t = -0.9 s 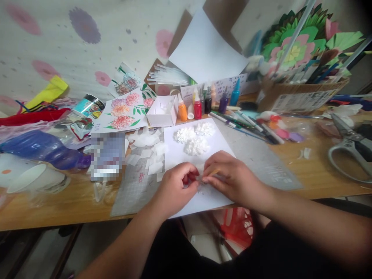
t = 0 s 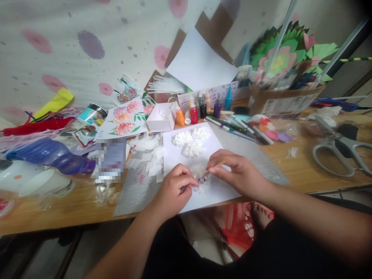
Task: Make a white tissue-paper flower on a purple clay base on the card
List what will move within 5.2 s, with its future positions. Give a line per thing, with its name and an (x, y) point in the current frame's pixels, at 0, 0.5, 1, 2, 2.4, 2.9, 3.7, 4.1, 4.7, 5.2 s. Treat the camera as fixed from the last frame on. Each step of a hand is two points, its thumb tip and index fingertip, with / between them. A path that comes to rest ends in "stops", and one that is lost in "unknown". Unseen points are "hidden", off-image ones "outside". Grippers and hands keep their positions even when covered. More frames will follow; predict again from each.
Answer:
thin wooden stick: (213, 169) (214, 167) (213, 164) (210, 163) (216, 159) (215, 163) stops
white tissue square: hidden hidden hidden hidden hidden hidden hidden (159, 155) (155, 152) (199, 181)
left hand: (187, 184)/(199, 188) (188, 184)/(200, 186) (188, 184)/(198, 186) (187, 185)/(200, 184) (156, 160)/(159, 152) (157, 154)/(159, 155) (156, 156)/(158, 156) (158, 156)/(159, 157) (155, 149)/(154, 152) (194, 177)/(193, 181)
right hand: (208, 171)/(210, 176) (205, 173)/(207, 178) (205, 170)/(208, 178) (205, 166)/(209, 174) (211, 158)/(216, 168) (210, 163)/(215, 172) (208, 163)/(214, 172) (208, 162)/(215, 172) (209, 162)/(215, 171) (207, 166)/(212, 174)

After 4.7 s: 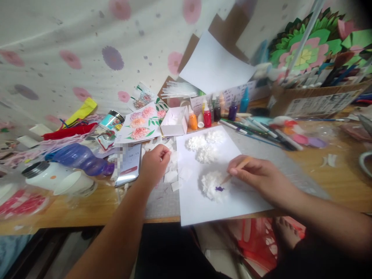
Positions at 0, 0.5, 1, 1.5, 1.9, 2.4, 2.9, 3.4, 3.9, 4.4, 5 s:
thin wooden stick: (235, 170) (234, 171) (234, 179) (231, 180) (235, 177) (235, 179) (247, 172) (239, 179) (247, 172) (234, 183) (242, 173)
white tissue square: (170, 157) (217, 190) (218, 183) (218, 189) (218, 189) hidden hidden hidden hidden hidden hidden
white tissue square: hidden hidden hidden hidden hidden hidden (166, 171) (181, 176) (219, 188) (216, 182) (224, 190)
left hand: (170, 154)/(169, 157) (212, 185)/(211, 190) (210, 184)/(210, 188) (211, 189)/(215, 186) (207, 191)/(216, 186) (201, 193)/(220, 197) (163, 177)/(162, 171) (172, 178)/(171, 179) (214, 188)/(215, 183) (213, 187)/(212, 182) (216, 195)/(223, 187)
right hand: (230, 171)/(236, 180) (228, 175)/(233, 183) (226, 184)/(227, 188) (224, 183)/(226, 187) (229, 182)/(230, 187) (227, 184)/(229, 190) (239, 175)/(242, 185) (231, 184)/(229, 188) (238, 175)/(242, 184) (226, 187)/(226, 190) (237, 171)/(242, 181)

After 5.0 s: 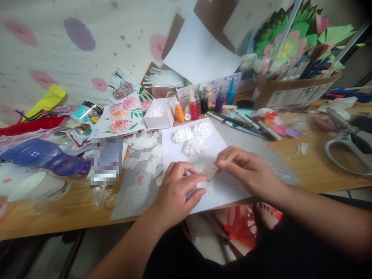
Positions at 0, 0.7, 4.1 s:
thin wooden stick: (224, 164) (216, 166) hidden
left hand: (200, 187)/(206, 179) (200, 190)/(206, 186) (155, 146)/(156, 147)
right hand: (219, 162)/(224, 171) (207, 172)/(209, 178) unknown

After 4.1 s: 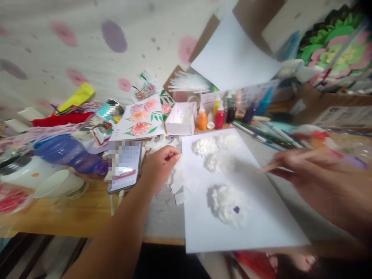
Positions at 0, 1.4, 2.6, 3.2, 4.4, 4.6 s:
thin wooden stick: hidden (269, 209) (271, 204) (273, 180) (283, 197) (285, 200)
white tissue square: (178, 160) (245, 205) (240, 217) hidden hidden hidden
left hand: (178, 157)/(179, 157) (240, 208)/(243, 212) (234, 224)/(242, 227) (179, 166)/(182, 162) (178, 156)/(179, 157) (180, 152)/(177, 152)

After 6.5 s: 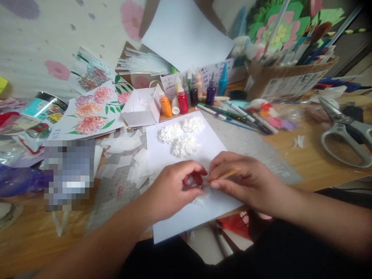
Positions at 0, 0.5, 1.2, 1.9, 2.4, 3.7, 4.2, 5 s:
thin wooden stick: (222, 177) (229, 172) (224, 187) (228, 186) stops
white tissue square: hidden hidden hidden (154, 156) (158, 163) stops
left hand: (202, 192)/(205, 180) (192, 191)/(200, 189) (145, 160)/(148, 151) (151, 154)/(148, 156) (160, 172)/(159, 157) (155, 159)/(156, 158) (152, 160)/(160, 157) (156, 164)/(159, 158)
right hand: (213, 183)/(213, 188) (219, 178)/(217, 185) (217, 191)/(212, 196) (220, 191)/(215, 196) (221, 192)/(216, 196) stops

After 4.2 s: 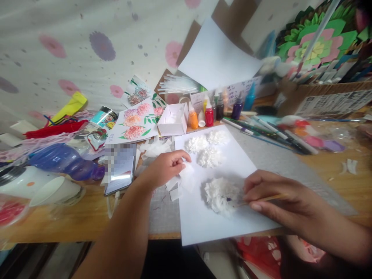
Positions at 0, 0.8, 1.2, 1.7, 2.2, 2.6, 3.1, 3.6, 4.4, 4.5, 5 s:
thin wooden stick: (260, 200) (261, 200) (258, 199) (260, 201) (266, 195) (258, 194) (267, 191) (262, 188) (253, 201) (256, 200) (261, 203)
white tissue square: (187, 168) (187, 168) (186, 171) (186, 165) (186, 159) (224, 186) (236, 191) (231, 198) (228, 201) (227, 202) (222, 206)
left hand: (182, 166)/(188, 164) (185, 170)/(187, 165) (185, 169)/(185, 170) (183, 159)/(187, 161) (181, 157)/(183, 156) (218, 183)/(217, 184) (232, 197)/(227, 197) (236, 205)/(223, 193) (227, 206)/(224, 201) (226, 206)/(224, 203) (221, 205)/(225, 206)
right hand: (251, 204)/(247, 207) (251, 203)/(247, 206) (250, 203)/(246, 206) (252, 205)/(247, 209) (255, 205)/(252, 209) (254, 198)/(249, 197) (256, 198)/(257, 203) (249, 192)/(249, 199) (242, 203)/(239, 206) (244, 201)/(241, 204) (247, 205)/(242, 206)

